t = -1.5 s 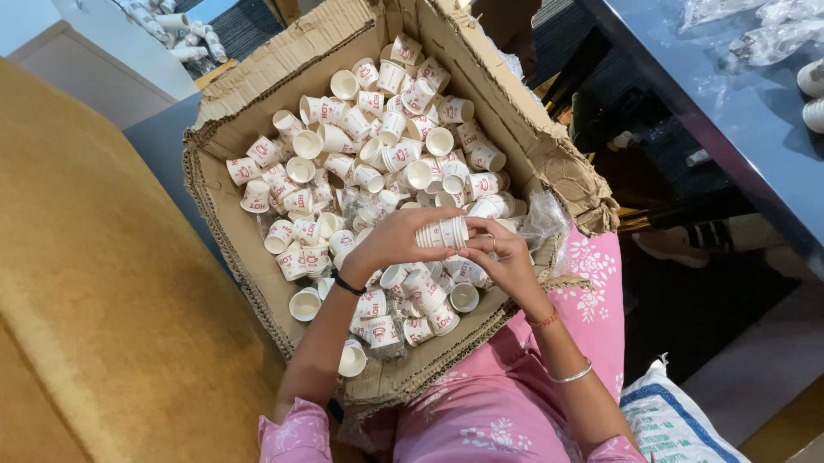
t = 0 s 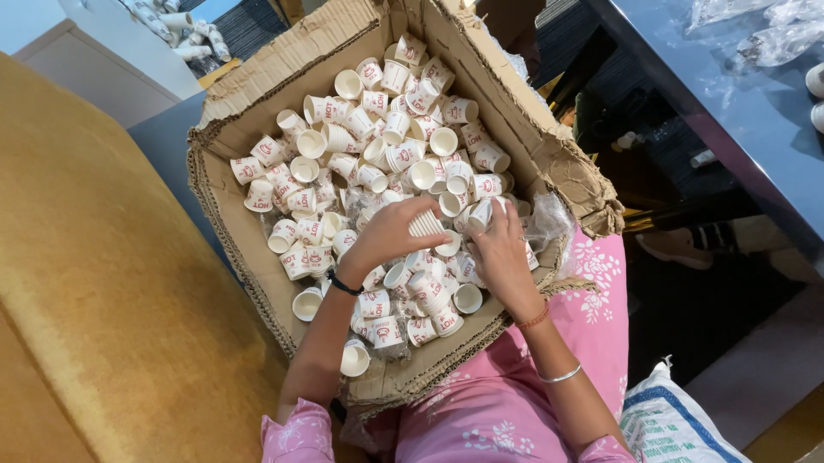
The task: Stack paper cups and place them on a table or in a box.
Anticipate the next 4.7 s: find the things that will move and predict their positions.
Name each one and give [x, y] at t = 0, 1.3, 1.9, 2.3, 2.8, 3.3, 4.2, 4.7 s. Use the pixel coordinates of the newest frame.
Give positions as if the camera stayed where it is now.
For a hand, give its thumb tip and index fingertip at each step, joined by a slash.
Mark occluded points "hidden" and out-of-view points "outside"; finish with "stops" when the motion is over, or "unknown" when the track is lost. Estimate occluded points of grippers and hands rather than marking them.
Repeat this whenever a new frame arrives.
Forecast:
tall stack of paper cups: [427, 229] [440, 240] [429, 232] [438, 230] [435, 226] [441, 231] [424, 227] [424, 233]
white paper cup with red print: [484, 213] [466, 232] hidden hidden hidden hidden hidden hidden
white paper cup with red print: hidden hidden [494, 235] [476, 226] [465, 223] hidden hidden hidden
left hand: [447, 241]/[435, 215] [457, 268]/[475, 212] [450, 246]/[437, 232] [456, 251]/[460, 212] [454, 246]/[458, 195] [453, 251]/[454, 211] [441, 239]/[439, 214] [441, 252]/[442, 218]
right hand: [472, 247]/[468, 225] [474, 246]/[485, 217] [490, 258]/[490, 229] [462, 252]/[466, 220] [479, 243]/[476, 234] [465, 249]/[466, 237] [465, 287]/[470, 255] [476, 239]/[474, 233]

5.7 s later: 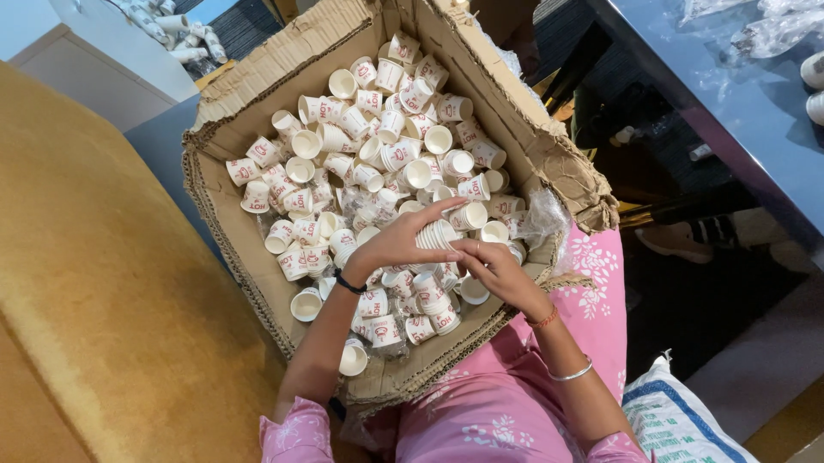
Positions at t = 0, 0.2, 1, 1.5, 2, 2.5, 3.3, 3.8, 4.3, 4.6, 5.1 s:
tall stack of paper cups: [436, 237] [430, 229] [438, 260] [433, 245] [436, 245] [430, 226] [430, 228] [418, 224] [425, 252] [428, 256] [435, 261]
white paper cup with red print: [494, 234] [493, 232] [470, 257] [471, 248] [477, 243] hidden hidden hidden hidden hidden hidden
short stack of paper cups: [430, 292] [430, 292] [430, 292] [430, 292] [430, 292] [430, 292] [438, 286] [459, 254] [479, 254] [473, 261] [472, 263]
left hand: [456, 260]/[465, 200] [448, 246]/[446, 224] [448, 290]/[464, 240] [445, 269]/[454, 231] [448, 273]/[466, 224] [440, 249]/[445, 212] [440, 248]/[444, 215] [428, 245]/[434, 201] [429, 280]/[451, 232] [432, 286]/[457, 240] [432, 291]/[467, 234]
right hand: [459, 258]/[450, 245] [461, 247]/[482, 230] [482, 243]/[478, 239] [484, 239]/[488, 233] [497, 234]/[494, 226] [459, 255]/[456, 233] [457, 312]/[430, 288] [458, 268]/[452, 235] [489, 246]/[488, 236] [487, 251]/[482, 245] [485, 253]/[478, 246]

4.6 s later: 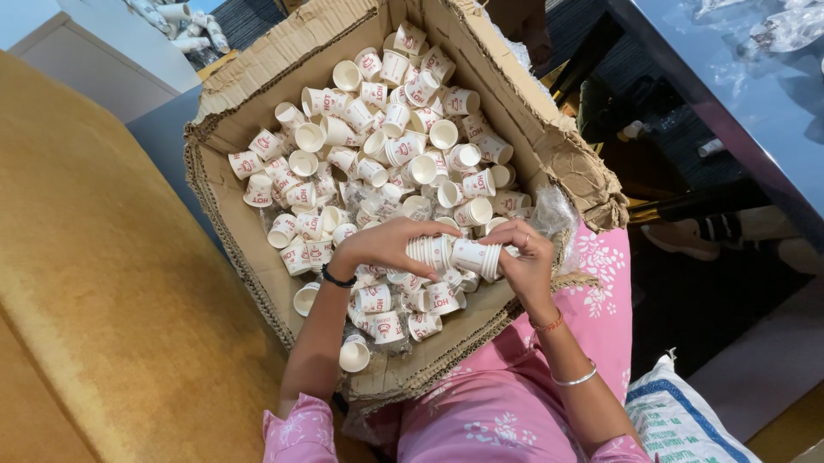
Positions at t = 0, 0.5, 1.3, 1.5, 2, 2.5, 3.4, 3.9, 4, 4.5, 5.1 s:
tall stack of paper cups: [430, 252] [438, 256] [449, 256] [431, 249] [440, 253] [449, 252] [414, 242] [436, 254] [438, 256] [447, 256] [455, 264]
left hand: [434, 282]/[460, 236] [435, 287]/[470, 230] [436, 285]/[471, 234] [431, 277]/[460, 235] [433, 283]/[468, 219] [442, 282]/[473, 214] [415, 267]/[443, 222] [423, 282]/[456, 216] [429, 282]/[463, 232] [442, 284]/[477, 237] [442, 288]/[464, 230]
right hand: [490, 247]/[486, 241] [488, 249]/[481, 242] [487, 246]/[479, 238] [501, 241]/[497, 233] [491, 244]/[488, 237] [491, 239]/[487, 236] [483, 237]/[484, 228] [486, 247]/[473, 237] [484, 247]/[467, 238] [475, 257]/[472, 219] [475, 263]/[472, 249]

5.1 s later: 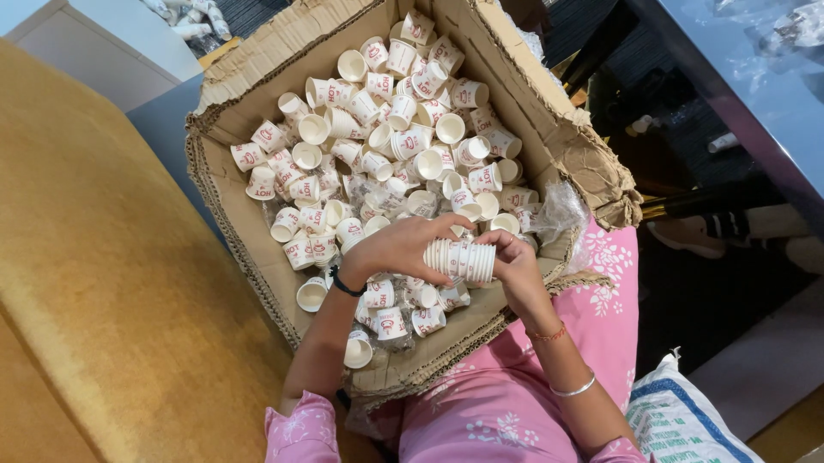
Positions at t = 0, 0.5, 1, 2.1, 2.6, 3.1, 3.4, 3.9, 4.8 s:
tall stack of paper cups: [460, 260] [457, 269] [459, 247] [451, 267] [473, 265] [480, 245] [501, 221] [499, 218] [491, 224]
clear plastic sleeve: hidden hidden hidden hidden hidden [387, 201] [386, 191] [399, 151] [433, 143]
left hand: [446, 285]/[469, 225] [444, 293]/[482, 223] [442, 250]/[432, 225] [459, 283]/[459, 254] [475, 280]/[492, 246] [447, 231]/[463, 173] [432, 208]/[427, 194] [385, 185]/[402, 185] [445, 176]/[445, 165]
right hand: [479, 258]/[476, 245] [475, 271]/[468, 252] [500, 250]/[495, 245] [473, 246]/[443, 239] [506, 229]/[463, 234] [514, 262]/[470, 212] [523, 241]/[509, 195] [517, 237]/[511, 195] [505, 240]/[499, 203]

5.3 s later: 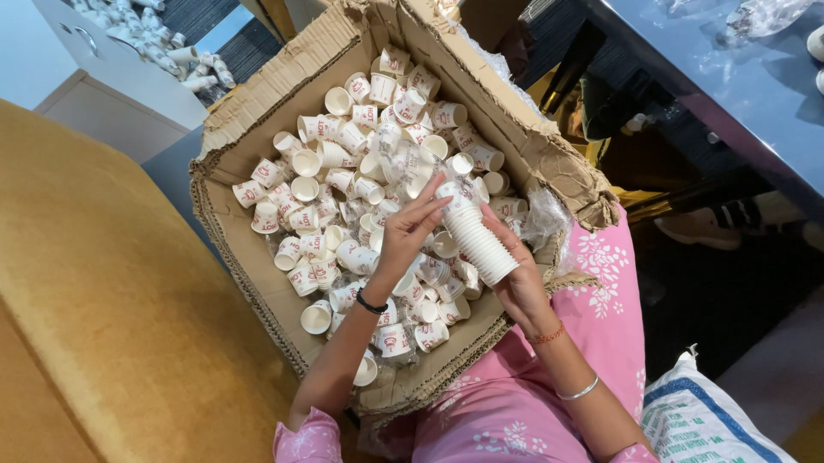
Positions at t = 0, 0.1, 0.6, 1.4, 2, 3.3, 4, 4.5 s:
tall stack of paper cups: [476, 234] [475, 236] [479, 230] [473, 223] [496, 216] [443, 212] [496, 212] [495, 225]
clear plastic sleeve: [418, 161] [422, 157] [440, 142] [451, 187] [495, 213] [447, 222] [494, 208] [494, 223]
left hand: [440, 215]/[449, 196] [438, 217]/[449, 202] [453, 226]/[456, 218] [490, 261]/[486, 257] [500, 301]/[501, 294] [448, 232]/[441, 197] [488, 270]/[499, 232] [493, 276]/[490, 233]
right hand: [490, 244]/[483, 218] [485, 253]/[478, 212] [484, 248]/[487, 216] [486, 252]/[501, 218] [503, 251]/[523, 224] [483, 259]/[472, 248] [502, 253]/[513, 220] [509, 281]/[519, 226]

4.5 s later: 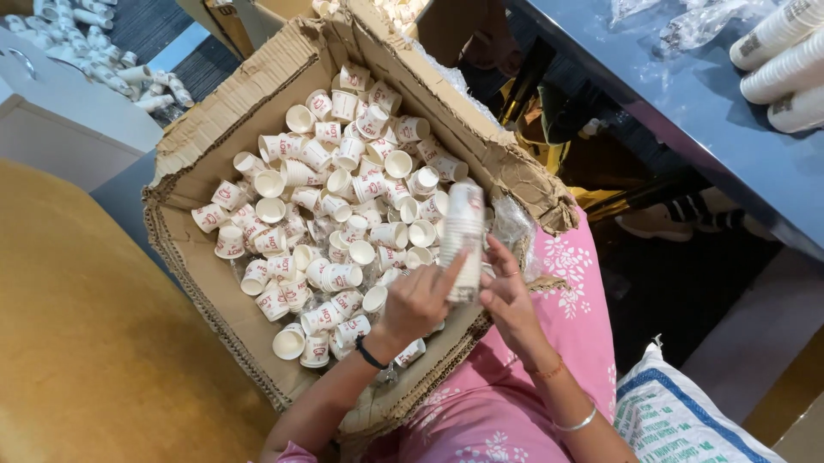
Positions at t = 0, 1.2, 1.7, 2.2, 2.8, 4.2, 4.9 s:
tall stack of paper cups: [462, 240] outside [820, 126] stops
clear plastic sleeve: [462, 238] outside [820, 126] stops
white paper cup with red print: hidden hidden hidden hidden [363, 242] [403, 257] [386, 250]
left hand: [467, 288]/[460, 247] [445, 244]/[440, 238] [282, 224]/[251, 236] [318, 218]/[317, 217] [354, 211]/[343, 192] [412, 276]/[411, 232] [410, 256]/[399, 236]
right hand: [481, 293]/[489, 237] [768, 129]/outside [533, 256]/[534, 239] [371, 447]/[354, 403] [421, 291]/[409, 278] [445, 271]/[450, 244] [444, 247]/[453, 236]

